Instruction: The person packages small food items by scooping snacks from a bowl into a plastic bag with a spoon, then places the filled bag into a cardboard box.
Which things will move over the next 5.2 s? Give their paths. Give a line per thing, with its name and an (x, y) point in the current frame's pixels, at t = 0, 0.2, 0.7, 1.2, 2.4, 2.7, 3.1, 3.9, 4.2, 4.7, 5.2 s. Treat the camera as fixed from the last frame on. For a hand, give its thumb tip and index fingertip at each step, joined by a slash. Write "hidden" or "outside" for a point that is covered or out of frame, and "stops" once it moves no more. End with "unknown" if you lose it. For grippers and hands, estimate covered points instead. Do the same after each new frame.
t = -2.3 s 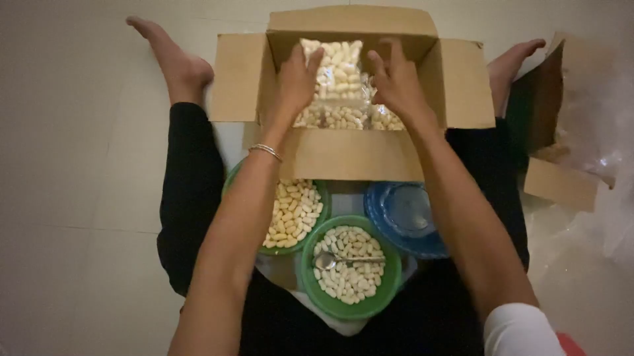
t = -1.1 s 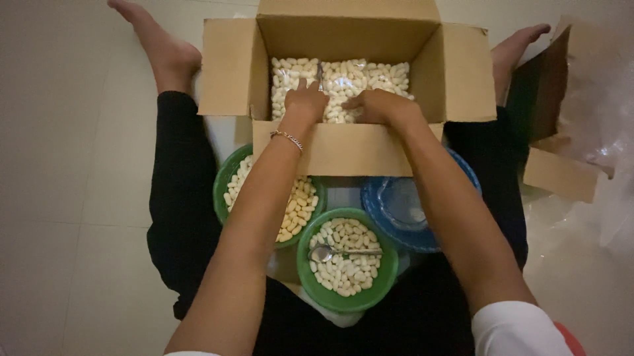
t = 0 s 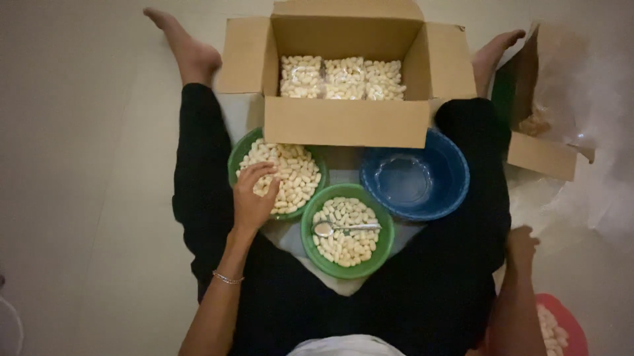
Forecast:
clear plastic bag: hidden hidden (561, 188) (373, 212) (346, 223) (336, 216) (338, 212) (326, 209) (321, 216) (334, 199) (336, 211)
clear plastic bag: hidden hidden hidden hidden hidden (415, 213) (520, 209) hidden hidden hidden hidden
left hand: (277, 181)/(275, 173) (274, 195)/(272, 185) (275, 207)/(274, 201) (356, 247)/(338, 196) (330, 214)/(317, 217) (311, 205)/(304, 208) (310, 208)/(304, 195) (319, 207)/(306, 181) (327, 210)/(313, 189) (334, 225)/(320, 185) (299, 212)/(289, 202)
right hand: (517, 230)/(529, 230) (515, 219)/(515, 221) (577, 211)/(570, 217) (377, 234)/(385, 234) (371, 234)/(383, 212) (440, 216)/(444, 209) (517, 234)/(521, 236) (449, 206)/(455, 195) (329, 233)/(350, 189) (354, 198)/(351, 181) (380, 197)/(389, 175)

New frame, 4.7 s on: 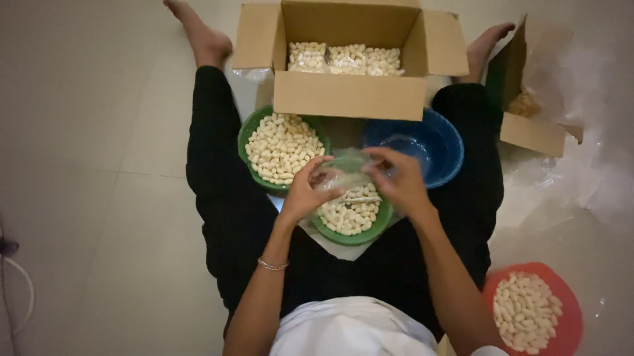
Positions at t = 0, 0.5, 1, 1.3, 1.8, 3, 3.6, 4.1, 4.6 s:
clear plastic bag: (345, 173) (346, 189) (340, 183) (338, 181) (340, 181) (338, 195) (327, 187) (311, 186) (297, 184)
left hand: (344, 198)/(332, 161) (310, 188)/(300, 179) (303, 182)/(291, 174) (294, 178)/(284, 171) (298, 181)/(294, 182) (297, 178)/(300, 182) (281, 173)/(282, 173) (317, 204)/(322, 184) (276, 177)/(282, 164)
right hand: (364, 172)/(363, 154) (389, 176)/(399, 155) (377, 185)/(386, 176) (380, 185)/(386, 176) (386, 186)/(385, 183) (406, 206)/(363, 186) (366, 212)/(352, 183) (349, 201)/(335, 186) (344, 218)/(342, 188)

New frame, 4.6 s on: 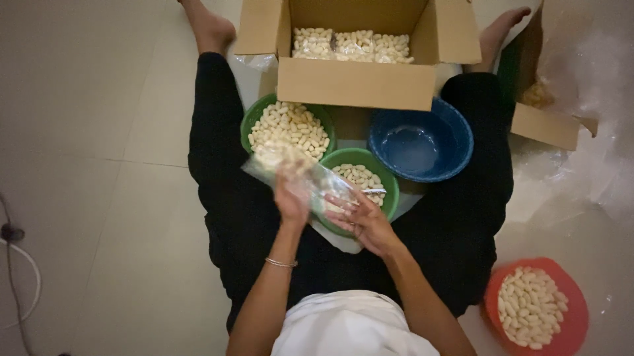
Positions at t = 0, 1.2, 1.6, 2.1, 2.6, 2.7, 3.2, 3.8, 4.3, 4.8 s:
clear plastic bag: (299, 178) (338, 178) (336, 180) (335, 192) (339, 193) (332, 193) (315, 183) (297, 170) stops
left hand: (278, 170)/(284, 158) (296, 172)/(297, 177) (293, 173)/(293, 181) (291, 170)/(291, 178) (291, 167)/(298, 157) (293, 173)/(299, 156) (266, 168)/(267, 158) (243, 165)/(250, 155) stops
right hand: (347, 214)/(345, 182) (388, 184)/(370, 193) (400, 210)/(370, 188) (346, 218)/(336, 184) (358, 211)/(352, 177) (358, 208)/(349, 178) (361, 205)/(345, 184) (373, 195)/(371, 186) (374, 203)/(377, 202) (368, 187)/(367, 183)

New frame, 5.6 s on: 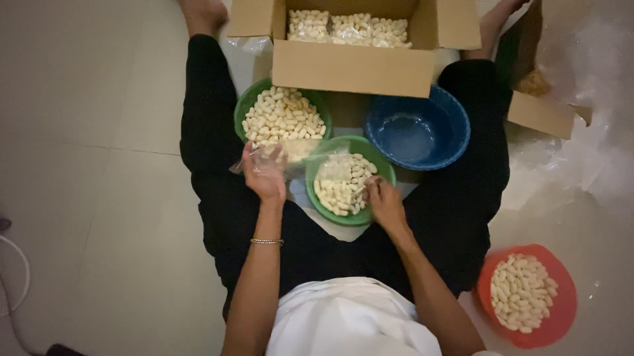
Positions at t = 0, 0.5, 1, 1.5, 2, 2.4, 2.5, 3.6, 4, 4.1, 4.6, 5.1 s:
clear plastic bag: (295, 158) (294, 158) (292, 157) (292, 157) (293, 156) (295, 157) (297, 157) (295, 146) (301, 147) (302, 148) (307, 149) (309, 150)
metal spoon: (360, 190) (355, 176) (362, 169) (362, 173) (366, 173) (402, 163) (407, 159) (406, 145) (364, 166) (362, 169) (357, 172) (351, 177)
left hand: (241, 155)/(248, 142) (240, 155)/(247, 142) (238, 153)/(246, 141) (238, 152)/(246, 140) (238, 152)/(246, 139) (240, 151)/(248, 141) (243, 151)/(251, 141) (253, 154)/(273, 143) (253, 154)/(272, 146) (254, 154)/(273, 146) (257, 154)/(270, 144) (257, 156)/(268, 146)
right hand: (373, 180)/(367, 186) (369, 179)/(361, 175) (380, 172)/(370, 168) (383, 170)/(371, 172) (389, 169)/(379, 168) (433, 163)/(422, 160) (442, 158)/(429, 155) (438, 159)/(423, 159) (376, 168)/(367, 162) (373, 169)/(364, 165) (372, 171)/(364, 170) (373, 171)/(364, 170)

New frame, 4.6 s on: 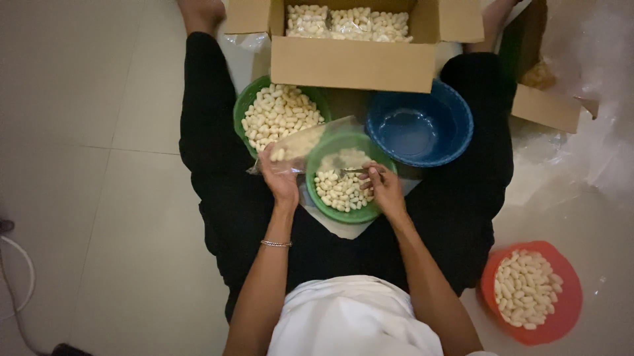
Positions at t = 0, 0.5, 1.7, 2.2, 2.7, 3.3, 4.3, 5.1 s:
clear plastic bag: (307, 147) (309, 148) (336, 158) (336, 151) (277, 135) (314, 134) (315, 133) (324, 136)
metal spoon: (358, 170) (352, 175) (379, 143) (362, 137) (410, 138) (366, 172) (367, 177) (449, 124)
left hand: (257, 153)/(270, 143) (256, 155)/(267, 145) (281, 153)/(290, 147) (301, 157)/(309, 149) (267, 154)/(288, 158) (277, 149)/(284, 134) (273, 139)/(288, 133) (271, 146)/(291, 140)
right hand: (372, 168)/(364, 167) (374, 169)/(364, 168) (408, 136)/(396, 138) (383, 135)/(373, 130) (448, 148)/(435, 143) (380, 170)/(371, 168) (385, 170)/(374, 171) (499, 116)/(479, 116)

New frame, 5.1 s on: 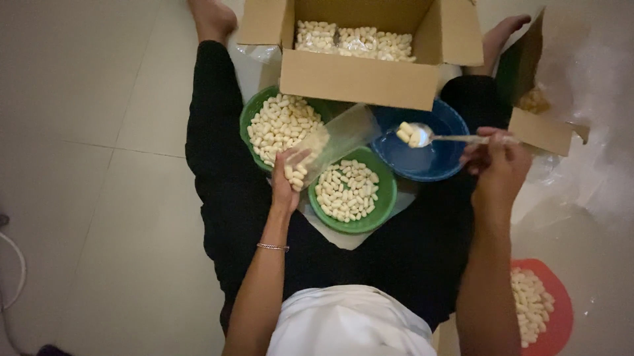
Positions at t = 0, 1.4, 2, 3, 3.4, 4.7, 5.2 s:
metal spoon: (452, 137) (369, 181) (359, 187) (359, 187) (352, 185) (415, 164) (424, 128)
left hand: (276, 152)/(295, 148) (265, 147)/(292, 147) (268, 147)/(281, 167) (266, 153)/(289, 150) (266, 152)/(286, 154) (271, 149)/(281, 171) (278, 157)/(303, 153)
right hand: (500, 132)/(480, 131) (387, 186)/(379, 180) (374, 182)/(363, 182) (376, 180)/(367, 181) (367, 183)/(358, 181) (453, 162)/(442, 157) (464, 120)/(449, 117)

